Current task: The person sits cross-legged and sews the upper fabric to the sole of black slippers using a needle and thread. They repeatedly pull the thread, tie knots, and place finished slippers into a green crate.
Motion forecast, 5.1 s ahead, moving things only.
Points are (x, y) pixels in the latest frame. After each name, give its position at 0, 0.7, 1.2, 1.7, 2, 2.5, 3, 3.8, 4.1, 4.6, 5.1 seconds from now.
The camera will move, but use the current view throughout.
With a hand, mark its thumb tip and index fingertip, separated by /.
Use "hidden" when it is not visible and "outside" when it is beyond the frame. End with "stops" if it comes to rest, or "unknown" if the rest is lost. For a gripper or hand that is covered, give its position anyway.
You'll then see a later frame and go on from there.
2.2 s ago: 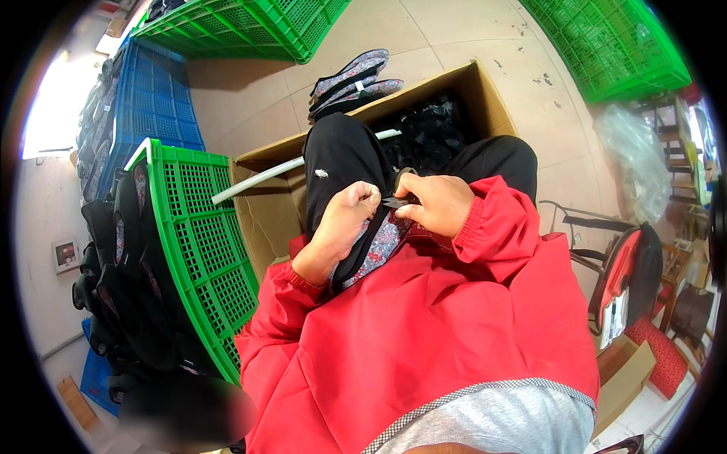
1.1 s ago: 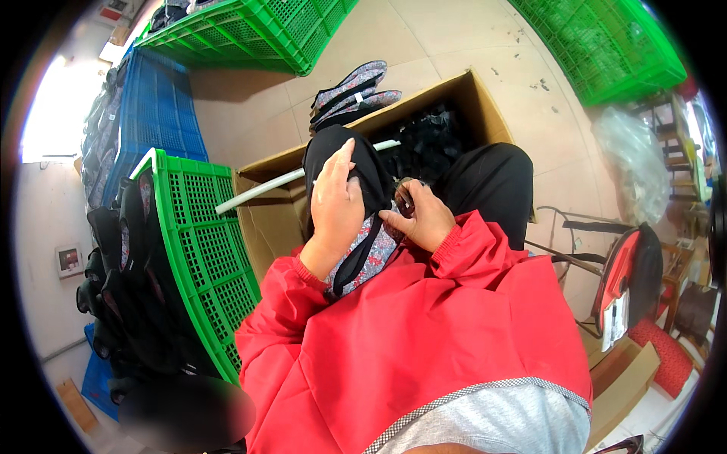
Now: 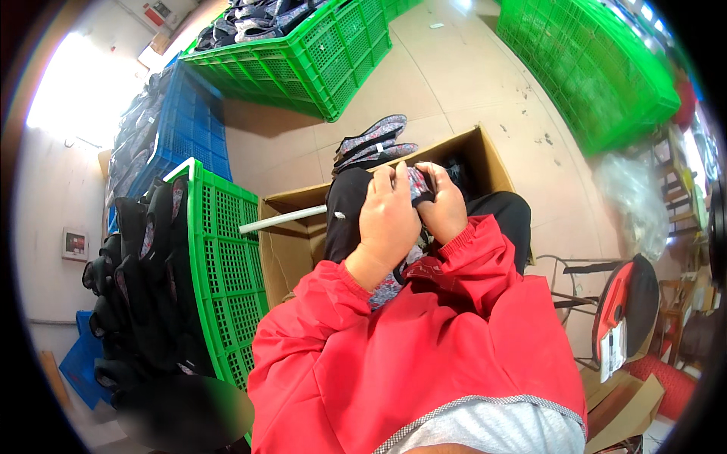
floral and black slipper: (409, 233) (402, 256) (400, 271) (339, 234) (355, 248) (369, 252) (373, 257) (378, 264) (378, 264) (381, 260) (388, 249)
thread snips: (431, 179) (439, 220) (415, 228) (422, 224) (433, 223) (427, 232) (424, 236) (408, 241) (408, 239) (434, 233) (436, 227)
left hand: (402, 201)/(400, 164) (397, 245)/(399, 234) (369, 240)/(407, 245) (284, 238)/(294, 211) (257, 238)/(252, 229) (384, 239)/(383, 225) (387, 228)/(382, 228) (394, 230)/(390, 232) (393, 228)/(390, 230) (407, 200)/(407, 186) (381, 253)/(387, 229)
right hand: (421, 196)/(422, 168) (432, 241)/(422, 234) (404, 242)/(389, 231) (401, 236)/(396, 222) (401, 242)/(408, 223) (396, 254)/(402, 232) (404, 251)/(401, 236) (409, 250)/(403, 243) (410, 250)/(404, 241) (415, 242)/(407, 237) (420, 236)/(415, 241)

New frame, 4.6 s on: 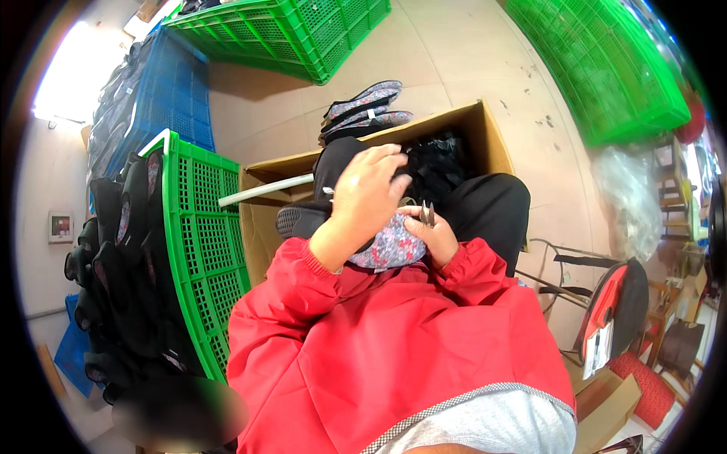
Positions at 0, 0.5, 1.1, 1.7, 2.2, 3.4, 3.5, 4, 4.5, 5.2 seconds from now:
thread snips: (427, 215) (430, 208) (434, 201) (398, 219) (396, 216) (397, 211) (401, 210) (416, 205) (444, 186) (431, 191)
left hand: (401, 180)/(403, 165) (370, 238)/(377, 212) (361, 231)/(352, 219) (368, 232)/(354, 226) (370, 234)/(357, 228) (371, 233)/(357, 228) (371, 233)/(357, 228) (373, 236)/(360, 229) stops
right hand: (406, 223)/(398, 217) (412, 216)/(406, 221) (433, 197)/(426, 197) (397, 224)/(399, 218) (395, 221)/(401, 217) (393, 214)/(398, 212) (395, 213)/(399, 212) (397, 211)/(404, 196) (432, 181)/(425, 193) (411, 202)/(404, 208)

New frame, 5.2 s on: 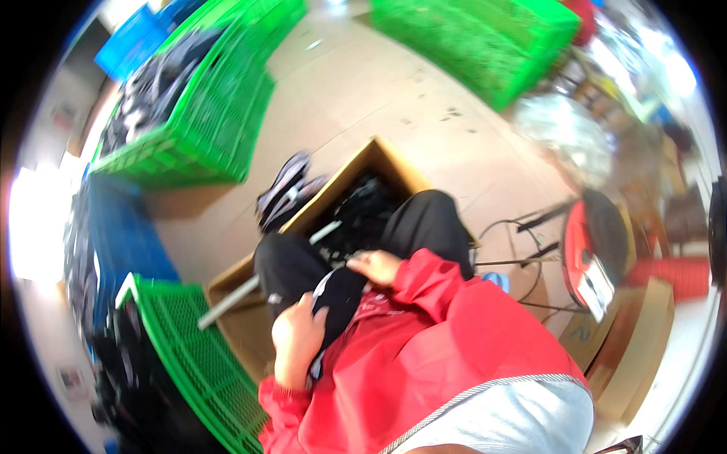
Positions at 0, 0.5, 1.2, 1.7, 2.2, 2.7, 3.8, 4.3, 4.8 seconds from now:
floral and black slipper: (335, 306) (323, 291) (322, 243) (362, 217) (355, 249) (323, 283) (303, 291) (290, 280) (290, 271)
thread snips: (360, 244) (353, 252) (380, 224) hidden hidden hidden (297, 271) (289, 243) (301, 231)
left hand: (326, 311)/(313, 304) (310, 303)/(317, 282) (330, 284)/(340, 263) (350, 252)/(338, 227) (327, 260)/(340, 255) (297, 295)/(311, 284) (286, 294)/(281, 299) (287, 303)/(281, 300) (289, 299)/(284, 294)
right hand: (349, 261)/(348, 267) (345, 250)/(336, 271) (369, 228)/(360, 231) (398, 217)/(393, 208) (376, 262)/(370, 243) (346, 322)/(335, 304) (294, 282)/(295, 268) (276, 258)/(282, 259) (282, 239)/(288, 250)

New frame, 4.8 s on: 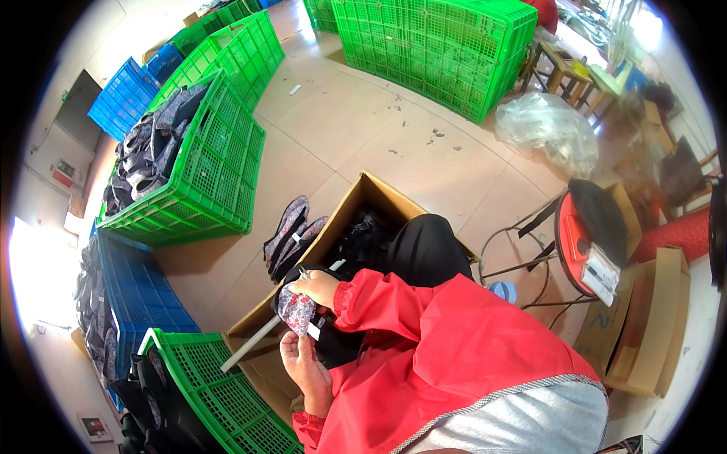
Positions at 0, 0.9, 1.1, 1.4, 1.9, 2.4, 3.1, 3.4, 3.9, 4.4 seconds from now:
floral and black slipper: (300, 311) (296, 320) (299, 322) (299, 322) (302, 315) (296, 325) (302, 314) (303, 314) (294, 303) (298, 295)
thread snips: (304, 274) hidden hidden hidden hidden (310, 303) (317, 288) (318, 296) stops
left hand: (301, 336)/(296, 333) (276, 333)/(280, 342) (265, 332)/(269, 341) (298, 341)/(291, 346) (310, 337)/(306, 338) (298, 339)/(281, 324) (314, 334)/(302, 318) (311, 326)/(301, 311) (285, 297)/(279, 295) (279, 294)/(275, 287)
right hand: (289, 283)/(296, 293) (288, 297)/(296, 292) (293, 300)/(298, 294) (296, 299)/(300, 296) (306, 298)/(307, 296) (296, 309)/(297, 310) (316, 305)/(318, 287) (315, 308)/(316, 300) (311, 314)/(316, 308) (312, 315)/(311, 311)

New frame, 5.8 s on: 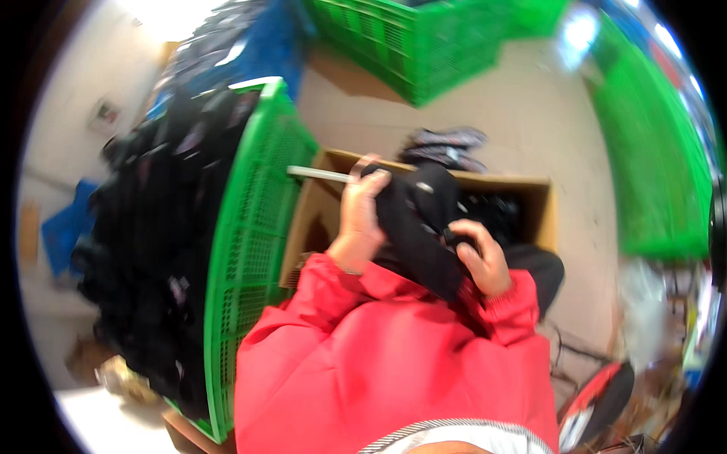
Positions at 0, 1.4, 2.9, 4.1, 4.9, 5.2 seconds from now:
floral and black slipper: (415, 236) (85, 205) hidden hidden hidden hidden
floral and black slipper: (445, 138) (445, 138) (445, 138) (451, 145) (451, 152) (447, 164)
thread snips: (454, 238) (533, 215) (487, 244) (462, 257) (463, 256) (462, 250)
left hand: (384, 175)/(377, 157) (110, 218)/(107, 234) (200, 121)/(192, 103) (447, 136)/(447, 128) (445, 148)/(455, 138) (444, 157)/(456, 152)
right hand: (464, 247)/(457, 235) (520, 204)/(517, 191) (473, 247)/(470, 238) (458, 255)/(456, 248) (457, 254)/(456, 248) (456, 250)/(456, 242)

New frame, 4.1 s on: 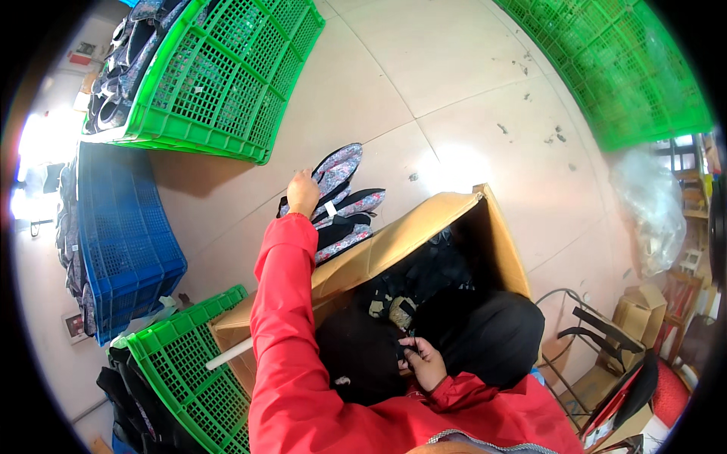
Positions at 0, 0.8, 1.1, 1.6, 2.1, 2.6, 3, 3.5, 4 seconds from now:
floral and black slipper: (332, 174) (334, 193) (336, 226) (255, 231) (326, 419) (354, 436) (358, 440) (362, 442) (363, 449)
thread snips: (410, 348) (411, 346) (405, 344) (399, 350) (419, 413) (400, 411) (401, 407) (445, 395) (371, 434)
left hand: (315, 178)/(310, 166) (320, 207)/(321, 186) (321, 236)/(330, 218) (252, 251)/(250, 247) (327, 436)/(334, 423) outside (363, 439)/(359, 435) (346, 421)/(347, 422) (349, 426)/(350, 426)
right hand: (404, 350)/(399, 342) (402, 350)/(398, 341) (398, 351)/(394, 341) (393, 362)/(384, 350) (395, 423)/(392, 409) (386, 422)/(379, 416) (385, 420)/(379, 410) (430, 402)/(410, 386) (378, 443)/(386, 427)

